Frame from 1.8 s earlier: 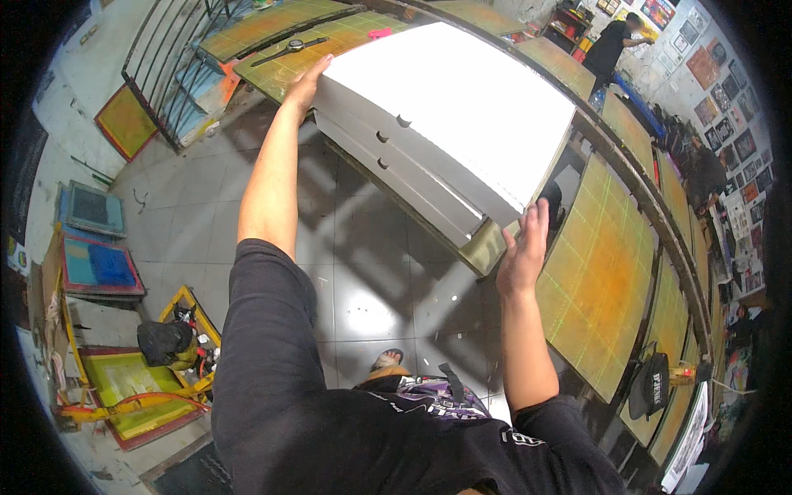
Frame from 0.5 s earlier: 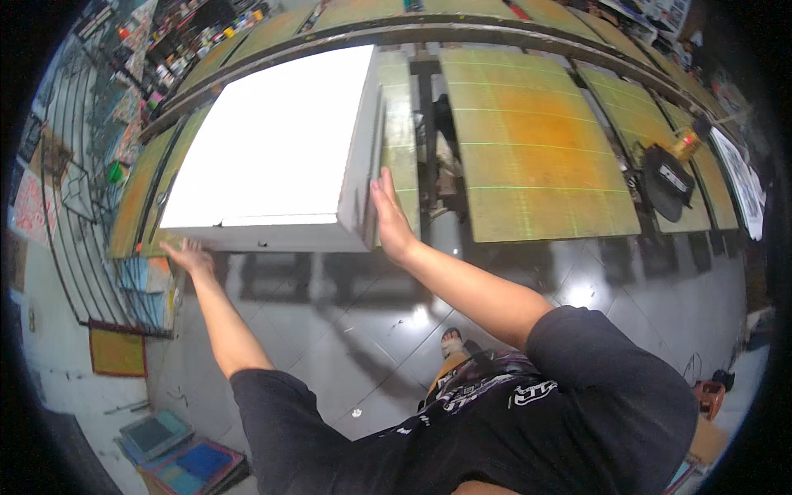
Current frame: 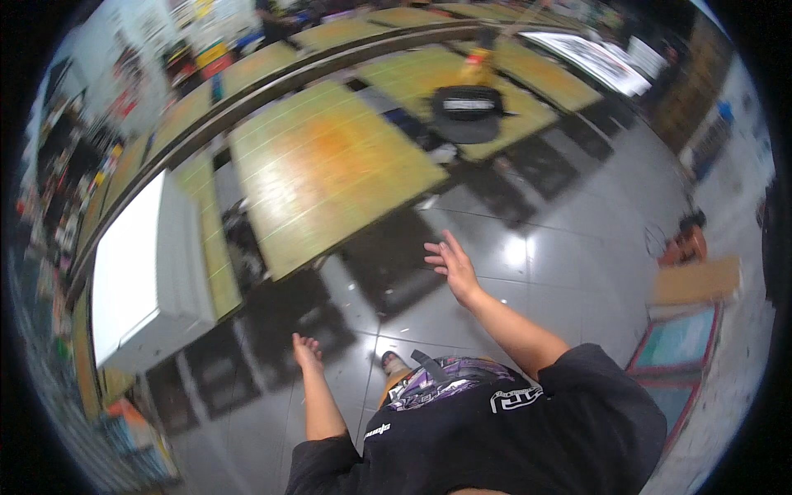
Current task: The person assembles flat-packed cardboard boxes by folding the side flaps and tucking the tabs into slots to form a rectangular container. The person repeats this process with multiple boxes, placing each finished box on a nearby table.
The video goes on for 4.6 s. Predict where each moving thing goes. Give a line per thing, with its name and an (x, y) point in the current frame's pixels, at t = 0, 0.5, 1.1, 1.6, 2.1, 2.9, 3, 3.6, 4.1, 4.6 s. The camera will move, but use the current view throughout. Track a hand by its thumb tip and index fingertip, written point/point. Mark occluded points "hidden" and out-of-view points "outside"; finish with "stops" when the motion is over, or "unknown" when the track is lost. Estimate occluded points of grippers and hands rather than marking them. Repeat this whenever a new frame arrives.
brown and white cardboard box blank: (695, 281) (695, 281) (695, 281) (695, 281) (703, 287) (708, 281) (709, 280) (710, 260) (697, 275) (654, 347)
left hand: (292, 335)/(304, 336) (478, 288)/(466, 297) (591, 249)/(581, 250) (657, 233)/(652, 233) (684, 219)/(680, 220) (684, 207)/(680, 208) (686, 209)/(681, 210) (689, 210)/(686, 209) (701, 250)/(703, 255) (690, 321)/(689, 329)
right hand: (443, 245)/(446, 232) (631, 343)/(629, 347) (626, 370)/(620, 381) (698, 301)/(700, 309) (730, 282)/(735, 282) (730, 280)/(736, 279) (731, 278)/(737, 278) (727, 258)/(728, 261) (729, 240)/(730, 246) (625, 246)/(613, 243)

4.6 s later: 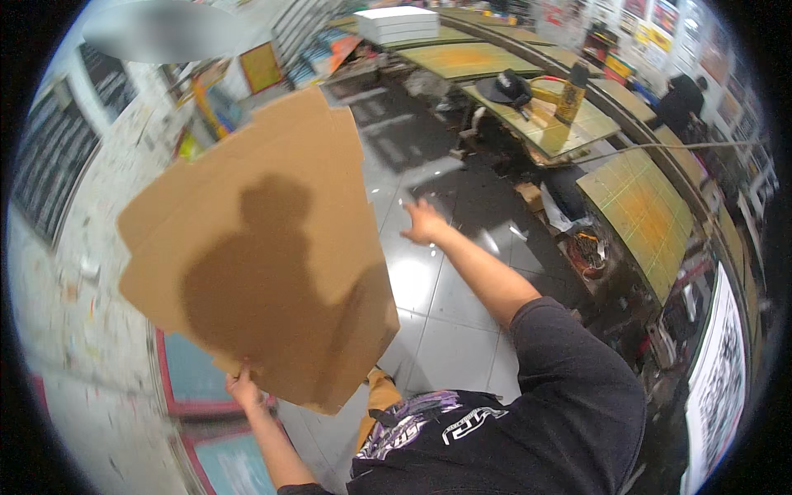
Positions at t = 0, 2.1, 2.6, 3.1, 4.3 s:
brown and white cardboard box blank: (272, 247) (411, 69) (411, 69) (411, 69) (419, 67)
right hand: (400, 233)/(405, 200) outside unknown

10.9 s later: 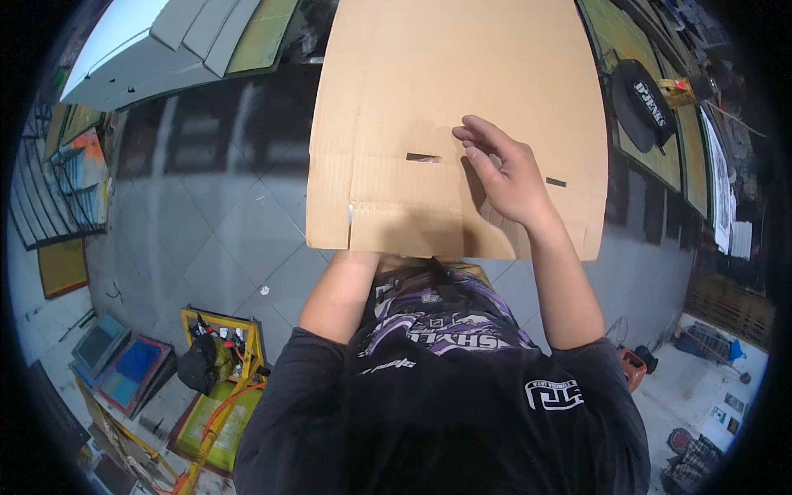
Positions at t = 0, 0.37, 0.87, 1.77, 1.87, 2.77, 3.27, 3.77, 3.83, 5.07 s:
brown and white cardboard box blank: hidden hidden hidden (511, 89) (514, 89) (497, 82) (486, 82) (480, 78) (480, 79) (510, 85)
right hand: (474, 150)/(468, 120) (478, 141)/(472, 118) (560, 161)/(557, 134) (513, 234)/(511, 203) (501, 230)/(497, 202) (573, 227)/(573, 210) (590, 220)/(581, 212) (610, 211)/(590, 188) (609, 203)/(588, 180) (577, 199)/(596, 157)

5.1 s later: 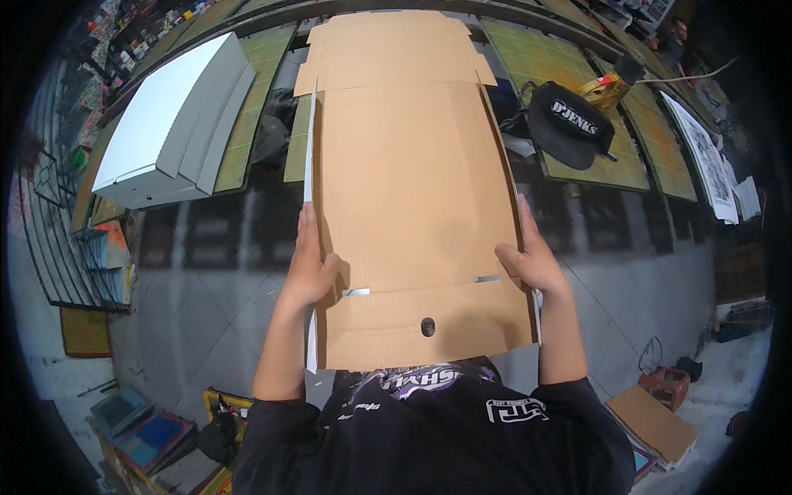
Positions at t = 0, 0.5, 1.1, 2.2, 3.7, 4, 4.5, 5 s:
brown and white cardboard box blank: (408, 167) (397, 167) (403, 193) (410, 171) (404, 148) (400, 156) (396, 177) (391, 181)
left hand: (322, 254)/(304, 202) (283, 245)/(286, 212) (321, 347)/(328, 310) (341, 314)/(359, 295) (357, 266)/(362, 230) (352, 266)/(346, 234) (296, 313)/(266, 291) (278, 278)/(279, 268)
right hand: (510, 245)/(522, 199) (537, 222)/(520, 202) (516, 325)/(497, 293) (512, 291)/(492, 278) (496, 253)/(473, 217) (493, 258)/(490, 230) (508, 305)/(501, 291) (510, 307)/(499, 293)

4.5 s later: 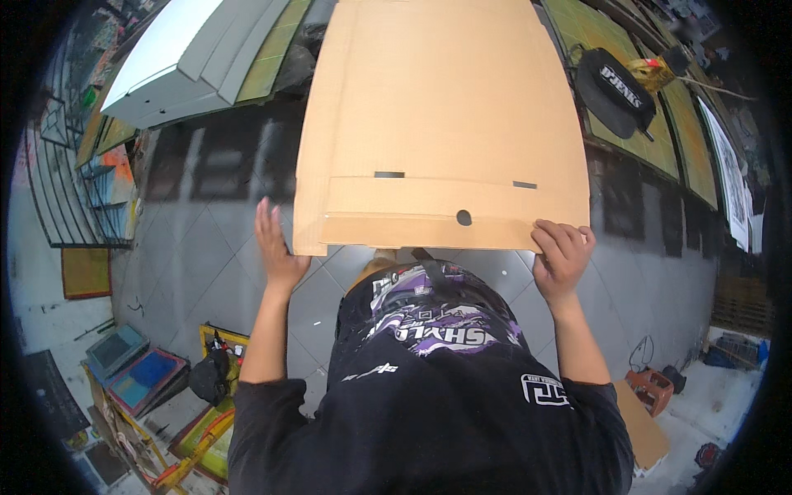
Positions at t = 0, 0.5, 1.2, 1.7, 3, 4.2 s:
brown and white cardboard box blank: (443, 99) (441, 98) (452, 85) (478, 106) (459, 93) (434, 95)
left hand: (311, 234)/(283, 205) (299, 190)/(301, 179) (354, 178)/(360, 175) (340, 181)/(352, 170) (358, 185)/(364, 176) (333, 174)/(293, 153)
right hand: (542, 252)/(538, 235) (543, 255)/(535, 237) (544, 253)/(541, 241) (562, 256)/(586, 233) (556, 194)/(576, 171) (560, 203)/(583, 183)

